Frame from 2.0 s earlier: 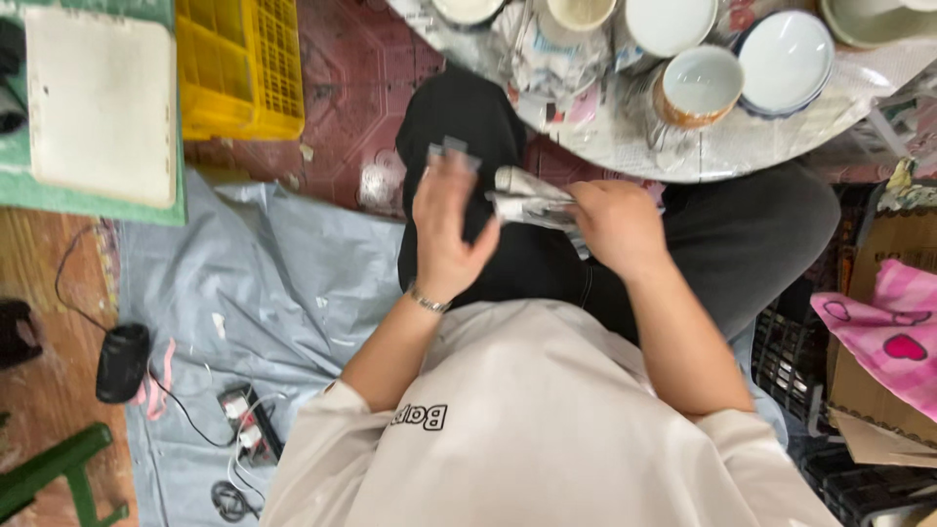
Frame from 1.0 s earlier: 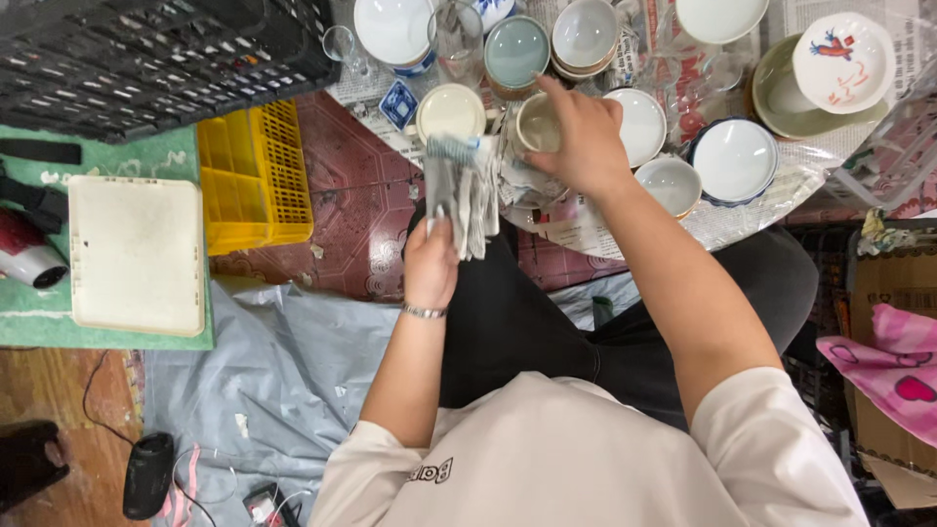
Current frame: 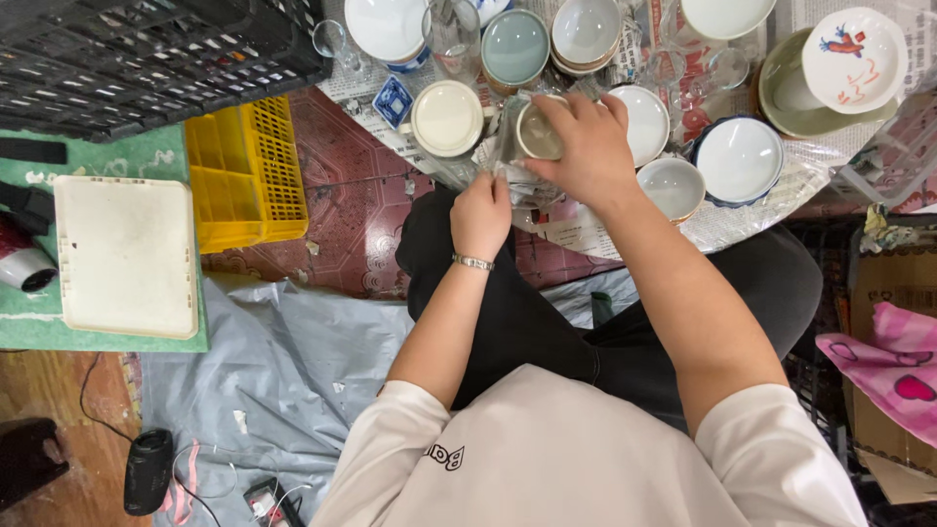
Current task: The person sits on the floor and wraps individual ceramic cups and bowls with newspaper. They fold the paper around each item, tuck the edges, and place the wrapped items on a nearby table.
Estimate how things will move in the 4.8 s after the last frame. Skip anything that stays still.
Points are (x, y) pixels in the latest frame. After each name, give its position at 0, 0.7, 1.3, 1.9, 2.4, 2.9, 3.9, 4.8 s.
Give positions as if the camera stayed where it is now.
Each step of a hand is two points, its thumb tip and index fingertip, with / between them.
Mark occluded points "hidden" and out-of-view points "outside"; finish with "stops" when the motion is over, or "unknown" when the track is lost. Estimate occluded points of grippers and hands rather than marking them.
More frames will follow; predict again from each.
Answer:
beige ceramic cup: (539, 129) (543, 132) (541, 158) stops
left hand: (500, 176)/(496, 189) (505, 167)/(500, 184) (499, 158)/(503, 174) (501, 152)/(509, 170) (500, 152)/(507, 170) (492, 160)/(501, 173) (610, 428)/(616, 389) (625, 387)/(619, 351)
right hand: (530, 170)/(539, 100) (535, 146)/(542, 77) outside (615, 9)/(632, 4) outside outside (669, 383)/(640, 351) (599, 412)/(659, 349)

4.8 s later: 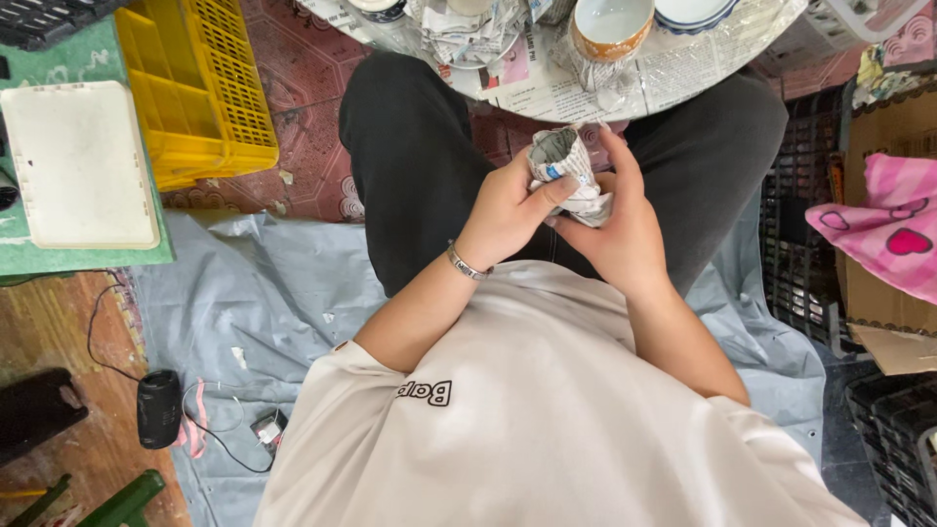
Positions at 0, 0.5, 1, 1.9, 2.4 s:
newspaper wrapper with blue headline: (567, 173) (565, 178) (560, 164) (567, 155) (566, 196)
left hand: (573, 179)/(567, 149) (551, 192)/(546, 201) (553, 186)/(558, 186) (540, 182)/(543, 181) (517, 201)/(516, 198)
right hand: (554, 223)/(608, 131) (600, 222)/(578, 168) (542, 234)/(604, 151) (620, 206)/(592, 152) (579, 222)/(559, 196)

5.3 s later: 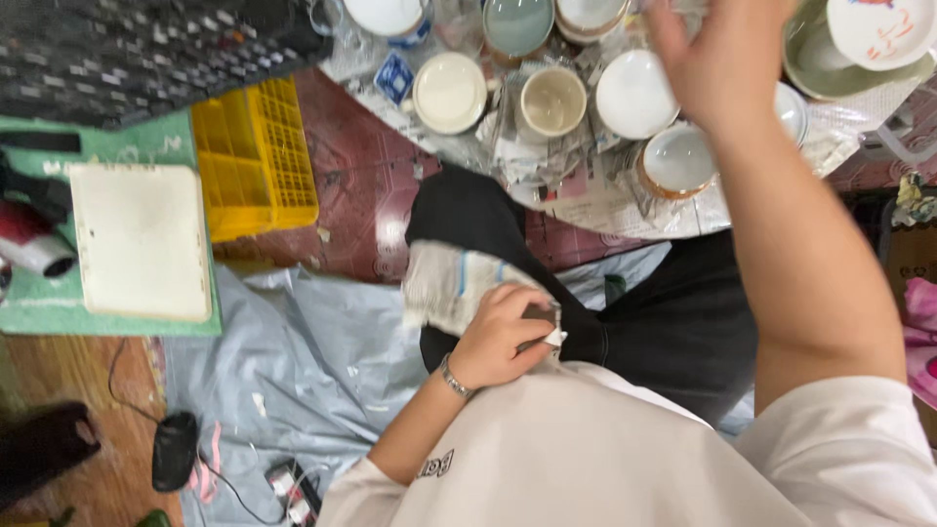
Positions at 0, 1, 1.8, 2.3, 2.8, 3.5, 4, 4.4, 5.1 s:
newspaper wrapper with blue headline: (468, 290) (499, 337) (503, 331) (510, 338) (482, 332) (485, 317) (481, 315) (482, 330) (494, 328)
left hand: (548, 348)/(546, 337) (517, 359)/(502, 327) (535, 353)/(510, 301) (516, 318)/(495, 276) (508, 309)/(490, 269) (508, 318)/(497, 273) (528, 339)/(502, 284) (517, 343)/(504, 300) (461, 322)/(439, 285)
right hand: (656, 19)/outside (535, 329)/(531, 301) (545, 349)/(540, 328) (582, 373)/(566, 324) (533, 378)/(517, 327) (522, 362)/(518, 299) (525, 336)/(527, 307) (530, 338)/(535, 331) (512, 311)/(523, 310)

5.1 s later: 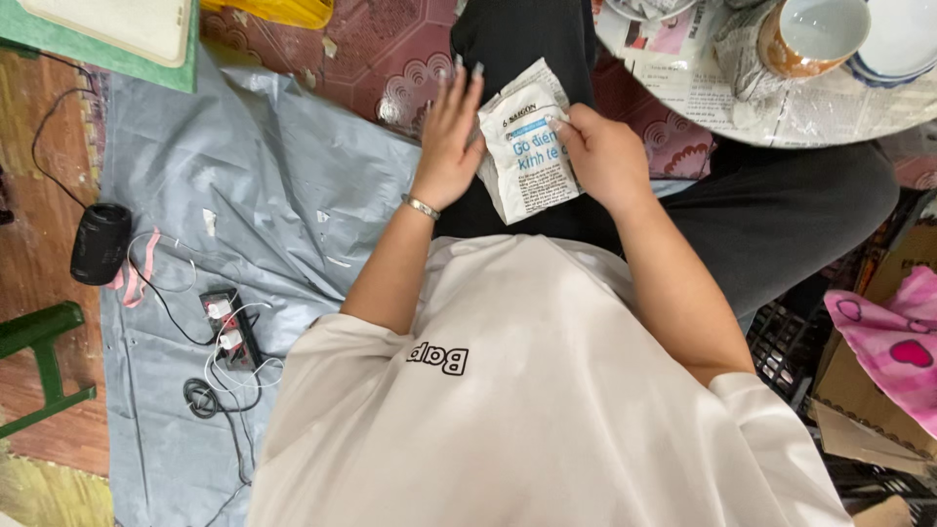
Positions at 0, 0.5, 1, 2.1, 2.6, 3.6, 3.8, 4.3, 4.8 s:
newspaper wrapper with blue headline: (527, 143) (528, 135) (531, 127) (536, 124) (543, 125) (548, 140) stops
left hand: (486, 137)/(477, 76) (486, 133)/(461, 85) (543, 191)/(524, 107) (539, 206)/(536, 108) (541, 207)/(535, 108) (525, 198)/(542, 174) (522, 187)/(533, 169) (516, 127)/(502, 113) (527, 125)/(474, 60)
right hand: (557, 125)/(568, 132) (555, 124)/(572, 127) (587, 122)/(577, 97) (576, 177)/(591, 107) (580, 179)/(596, 142) (628, 168)/(629, 153) (608, 185)/(632, 131) (573, 140)/(583, 154) (571, 142)/(577, 128)

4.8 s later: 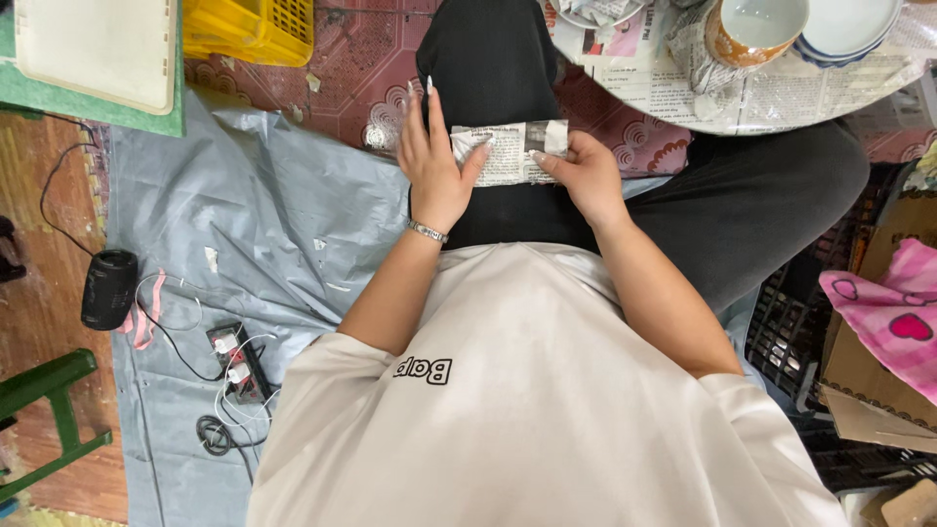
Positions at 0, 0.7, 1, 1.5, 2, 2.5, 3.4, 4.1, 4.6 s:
newspaper wrapper with blue headline: (508, 152) (552, 155) (561, 150) (580, 153) (602, 154) (563, 141) outside outside hidden
left hand: (490, 142)/(431, 88) (541, 155)/(548, 168) (555, 159)/(531, 78) (555, 164)/(556, 89) (561, 160)/(511, 66) (552, 143)/(547, 132) outside outside outside
right hand: (535, 153)/(540, 139) (560, 199)/(583, 137) (562, 213)/(578, 141) (572, 195)/(588, 145) (602, 166)/(616, 148) (565, 149)/(580, 122) outside outside outside

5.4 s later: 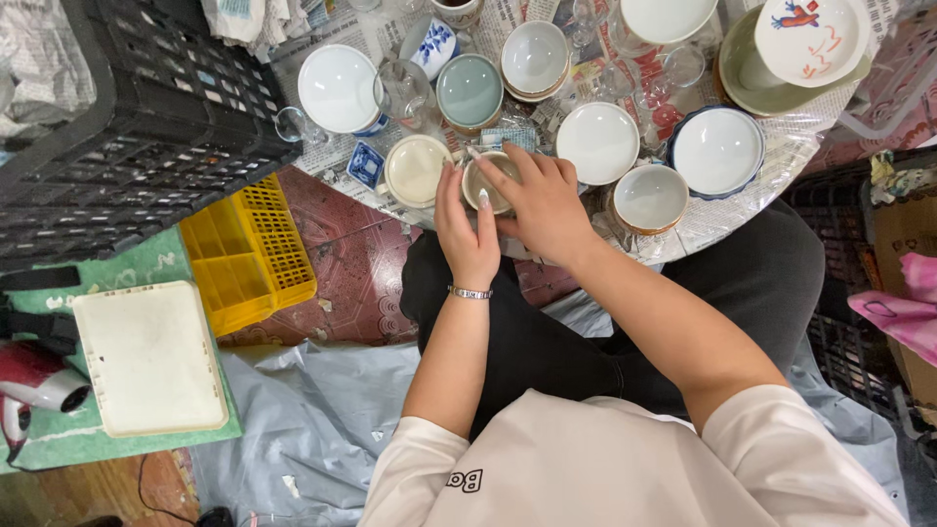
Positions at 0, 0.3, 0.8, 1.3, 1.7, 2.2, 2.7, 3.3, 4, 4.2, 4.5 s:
beige ceramic cup: (490, 181) (488, 177) (486, 190) (482, 202) stops
round newspaper-wrapped bundle: hidden hidden outside outside outside outside (636, 306) (676, 336) (669, 337) (675, 333) (669, 320)
left hand: (484, 198)/(459, 169) (495, 200)/(487, 172) (490, 198)/(482, 176) (482, 194)/(477, 176) (482, 185)/(477, 168) (463, 200)/(449, 178) (595, 277)/(612, 246) (659, 355)/(630, 279) (642, 361)/(632, 290) (652, 358)/(625, 279) (639, 347)/(607, 277)
right hand: (496, 224)/(481, 158) (526, 223)/(520, 145) outside outside outside outside (637, 298)/(637, 301) (672, 354)/(689, 314) (694, 319)/(699, 313) (720, 301)/(714, 301) (726, 284)/(701, 264)

